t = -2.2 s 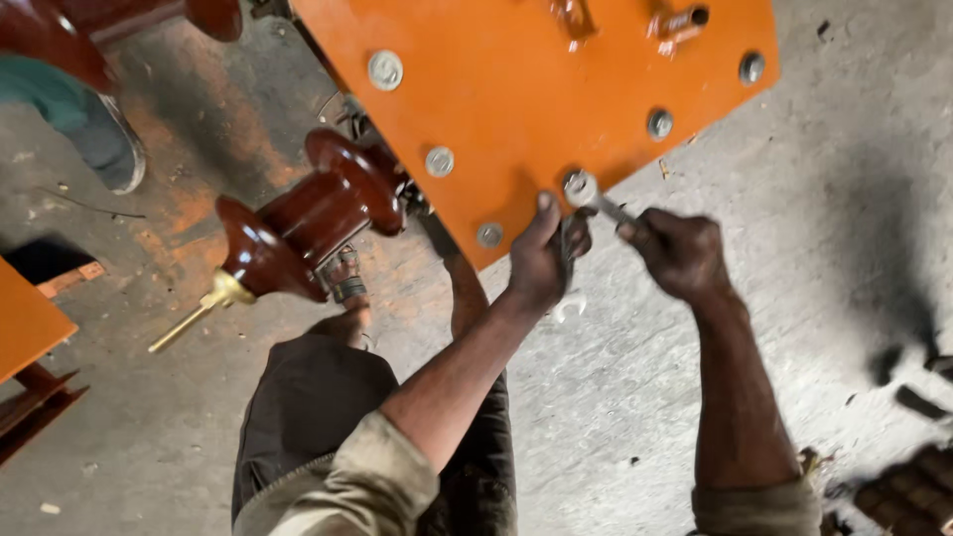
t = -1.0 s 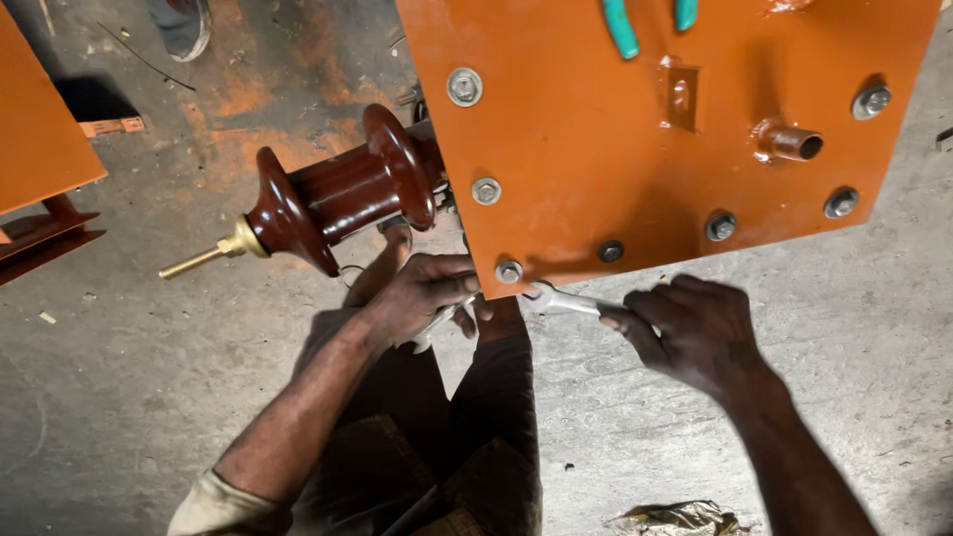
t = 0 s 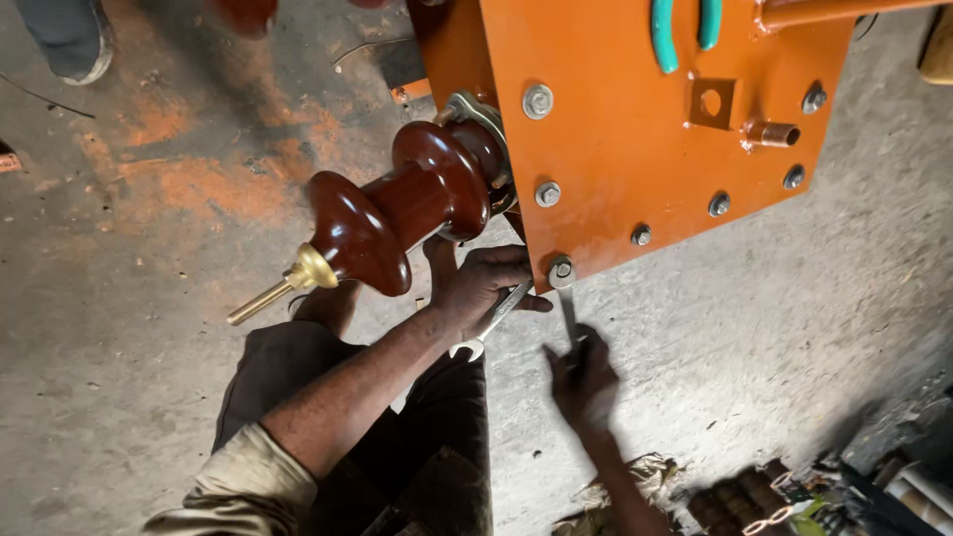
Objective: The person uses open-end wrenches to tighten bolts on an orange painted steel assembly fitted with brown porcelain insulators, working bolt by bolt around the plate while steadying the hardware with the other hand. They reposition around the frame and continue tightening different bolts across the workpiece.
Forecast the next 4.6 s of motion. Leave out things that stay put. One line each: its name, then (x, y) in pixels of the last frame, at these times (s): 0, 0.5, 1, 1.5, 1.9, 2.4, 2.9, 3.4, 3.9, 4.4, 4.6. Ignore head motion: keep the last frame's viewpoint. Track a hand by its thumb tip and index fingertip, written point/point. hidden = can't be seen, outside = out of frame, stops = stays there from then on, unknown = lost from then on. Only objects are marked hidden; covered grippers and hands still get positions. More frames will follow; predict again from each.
silver open-end wrench: (570, 317) (527, 289) (633, 245) (564, 334) (541, 312) (619, 239) (618, 240) (598, 251) (544, 282) (547, 344) (589, 280)
silver open-end wrench: (497, 316) (460, 337) (476, 326) (491, 315) (503, 307) hidden hidden hidden hidden hidden (498, 282)
left hand: (529, 274)/(547, 261) (527, 284)/(552, 258) (580, 264)/(567, 255) (579, 264)/(572, 250) (524, 266)/(547, 268) (580, 284)/(565, 279) (573, 278)/(563, 264) (563, 259)/(548, 247) (576, 234)/(569, 217) (546, 228)/(536, 245) (543, 235)/(536, 237)
right hand: (552, 334)/(582, 316) (440, 320)/(459, 319) (708, 187)/(694, 173) (551, 385)/(543, 362) (470, 375)/(457, 366) (683, 117)/(678, 120) (682, 156)/(686, 189) (623, 248)/(639, 240) (533, 306)/(551, 295) (548, 357)/(554, 345) (615, 300)/(631, 300)

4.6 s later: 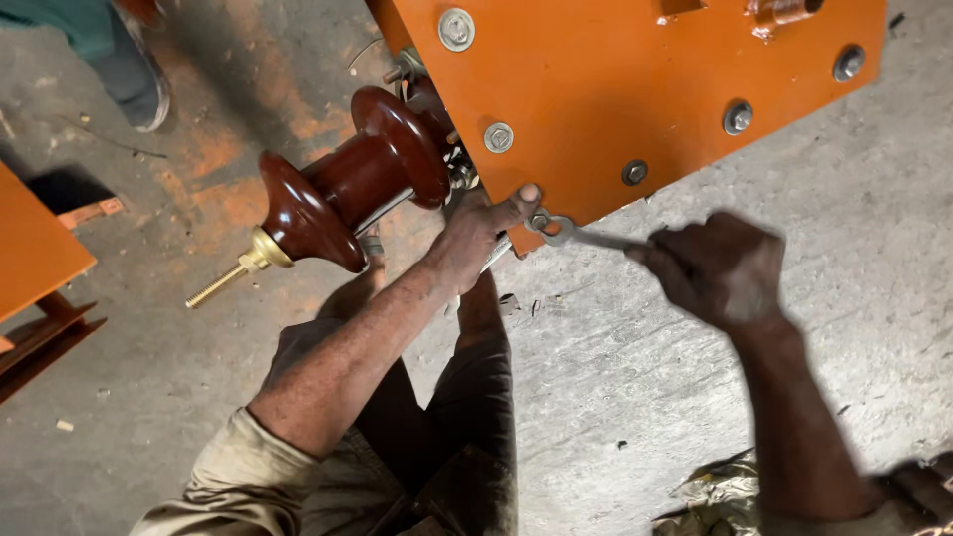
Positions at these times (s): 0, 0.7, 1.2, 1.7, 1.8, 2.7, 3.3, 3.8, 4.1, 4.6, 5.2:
silver open-end wrench: (603, 240) (596, 203) (582, 226) (568, 298) (595, 290) (596, 150) (555, 261) (642, 230) (584, 147) (587, 155) (492, 169)
silver open-end wrench: (496, 253) hidden hidden (482, 257) (480, 264) (474, 245) (470, 266) (484, 249) (492, 251) (507, 243) hidden
left hand: (527, 193)/(540, 201) (556, 211)/(547, 199) (571, 179)/(572, 169) (538, 162)/(545, 159) (533, 163)/(546, 159) (556, 162)/(549, 152) (523, 241)/(526, 213) (487, 199)/(479, 153) (490, 208)/(489, 155) (490, 206)/(514, 136) (484, 187)/(512, 145)
right hand: (636, 259)/(656, 258) (622, 205)/(645, 194) (569, 232)/(608, 232) (576, 302)/(589, 317) (604, 292)/(620, 309) (606, 178)/(632, 149) (556, 282)/(576, 298) (646, 238)/(675, 241) (615, 150)/(663, 146) (608, 171)/(639, 150) (408, 230)/(406, 219)

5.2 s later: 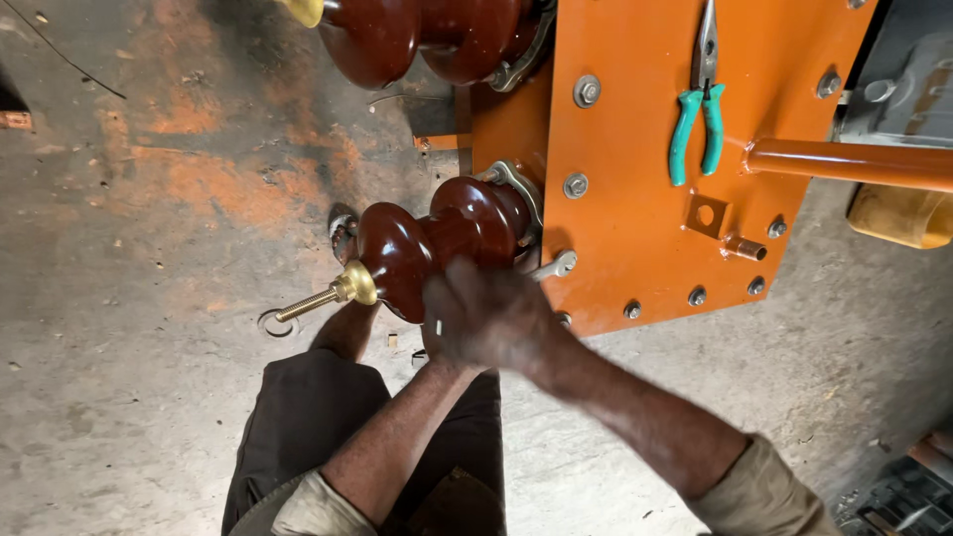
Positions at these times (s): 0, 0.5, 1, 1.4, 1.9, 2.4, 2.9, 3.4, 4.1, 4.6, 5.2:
silver open-end wrench: (536, 275) (636, 234) (609, 258) (549, 298) (582, 325) (569, 292) (544, 270) (565, 329) (565, 281) (520, 296) (551, 299)
silver open-end wrench: hidden hidden hidden hidden (524, 332) (510, 329) (513, 331) (516, 333) (512, 321) (509, 326) (505, 332)
steel hex bolt with washer: (567, 261) (580, 259) (570, 262) (563, 253) (544, 267) (540, 268) (565, 238) (541, 257) (552, 244) (546, 241) (534, 261)
left hand: (513, 281)/(535, 253) (576, 252)/(576, 239) (557, 246)/(558, 240) (559, 246)/(560, 241) (522, 267)/(530, 253) (518, 248)/(538, 257) (559, 207)/(589, 225) (527, 241)/(557, 243) (538, 229)/(561, 240) (535, 234)/(556, 246) (515, 251)/(535, 257)
right hand: (448, 295)/(454, 287) (676, 172)/(684, 173) (612, 253)/(640, 251) (535, 332)/(551, 323) (595, 336)/(607, 328) (585, 303)/(609, 315) (540, 297)/(549, 310) (566, 339)/(577, 362) (569, 291)/(580, 319) (510, 328)/(510, 347) (560, 309)/(579, 336)

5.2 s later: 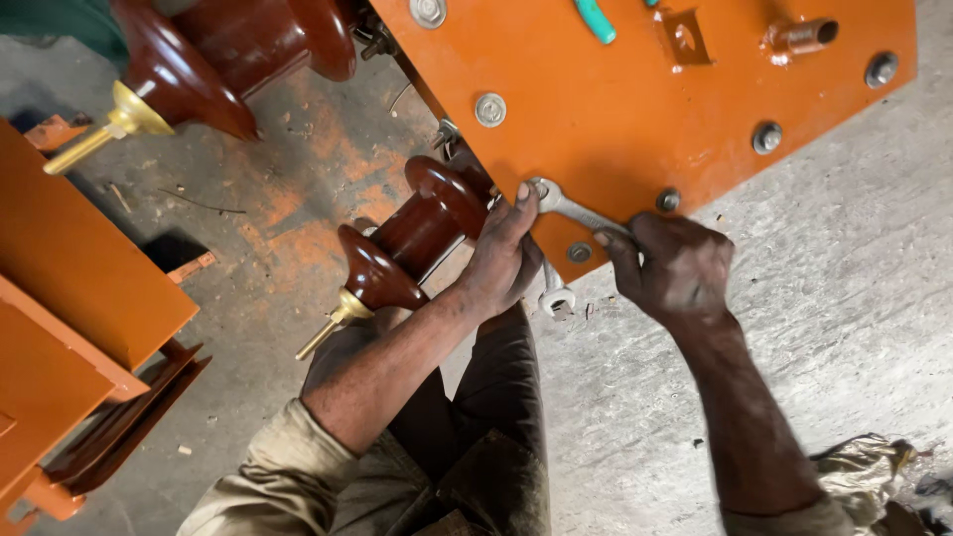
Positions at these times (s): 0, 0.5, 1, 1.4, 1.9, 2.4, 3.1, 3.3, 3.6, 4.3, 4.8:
silver open-end wrench: (590, 219) (564, 178) (596, 224) (592, 212) (568, 187) (634, 265) (573, 167) (575, 154) (562, 171) (569, 188) (538, 91)
silver open-end wrench: (551, 277) (551, 277) (551, 277) (554, 276) (548, 276) (543, 276) (391, 192) (412, 183) (425, 183) (460, 207) (409, 159)
steel hex bolt with washer: (541, 191) (561, 135) (534, 186) (542, 185) (555, 162) (534, 188) stops
steel hex bolt with washer: (490, 109) (490, 109) (490, 109) (490, 109) (490, 109) (490, 109) (490, 109) (490, 109) (495, 118) (523, 143) (485, 108)
left hand: (517, 190)/(556, 181) (544, 136)/(591, 125) (512, 189)/(557, 174) (521, 183)/(562, 174) (547, 142)/(593, 129) (538, 217)/(545, 198) (407, 183)/(433, 145) (448, 166)/(474, 144) (473, 159)/(491, 151) (502, 167)/(515, 153) (426, 149)/(450, 131)
right hand: (604, 225)/(643, 245) (568, 226)/(575, 246) (609, 244)/(648, 266) (602, 222)/(650, 245) (577, 222)/(595, 243) (634, 287)/(639, 305) (601, 182)/(638, 179) (596, 160)/(636, 158) (589, 178)/(621, 189) (594, 206)/(609, 226) (557, 108)/(597, 125)

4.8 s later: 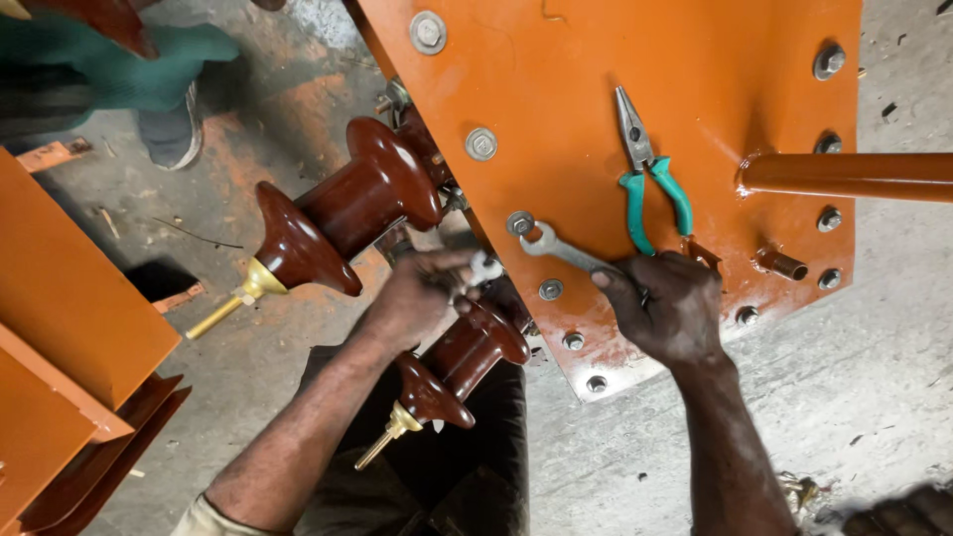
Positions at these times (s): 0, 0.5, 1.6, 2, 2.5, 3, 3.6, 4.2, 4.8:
silver open-end wrench: (581, 259) (589, 242) (587, 175) (610, 216) (508, 282) (617, 196) (526, 293) (409, 231) (586, 157)
silver open-end wrench: (459, 280) (476, 275) hidden hidden (490, 280) hidden hidden (489, 258) (480, 269)
green-handled needle-nose pliers: (648, 174) (648, 174) (648, 174) (648, 174) (648, 174) (656, 232) (652, 240) stops
steel hex bolt with washer: (520, 223) (527, 228) (535, 223) (545, 223) (535, 226) (556, 219) (554, 234) (481, 138) (532, 216)
left hand: (476, 275)/(495, 258) (505, 235)/(518, 223) (535, 237)/(541, 213) (538, 216)/(538, 203) (497, 242)/(528, 221) (559, 222)/(547, 195) (533, 220)/(548, 205) (482, 175)/(508, 152) (512, 234)/(528, 217)
right hand: (596, 278)/(625, 295) (607, 252)/(646, 254) (621, 32)/(608, 15) (661, 174)/(678, 146) (483, 350)/(458, 320) (659, 122)/(665, 100) (509, 320)/(495, 314) (363, 279)/(355, 272) (608, 134)/(636, 121)

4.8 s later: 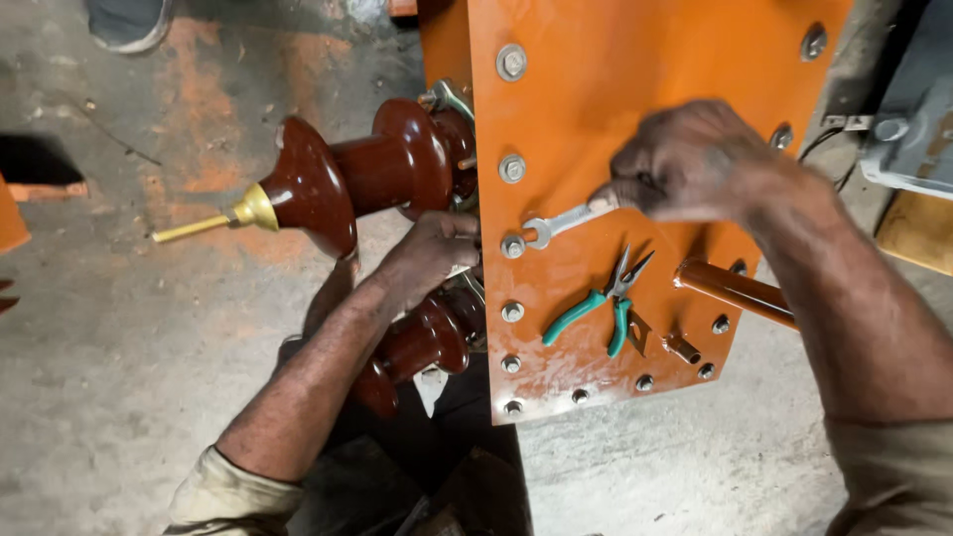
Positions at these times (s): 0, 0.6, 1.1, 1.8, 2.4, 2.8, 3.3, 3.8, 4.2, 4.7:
silver open-end wrench: (581, 214) (533, 214) (562, 212) (500, 290) (566, 237) (565, 216) (522, 248) (571, 263) (561, 221) (565, 209)
steel hex bolt with washer: (512, 246) (509, 249) (506, 222) (520, 217) (524, 253) (512, 231) (510, 235) (507, 239) (511, 242) (518, 201)
left hand: (490, 255)/(507, 246) (513, 253)/(508, 237) (515, 227)/(505, 213) (521, 217)/(519, 221) (532, 244)/(523, 237) (540, 222)/(531, 201) (557, 217)/(560, 203) (524, 198)/(529, 203) (529, 231)/(513, 207) (535, 201)/(528, 190)
right hand: (605, 204)/(629, 203) (542, 188)/(556, 152) (555, 239)/(596, 197) (499, 329)/(520, 321) (579, 231)/(621, 216) (565, 234)/(610, 206) (510, 283)/(521, 295) (597, 281)/(629, 283) (584, 222)/(606, 203) (555, 222)/(596, 219)

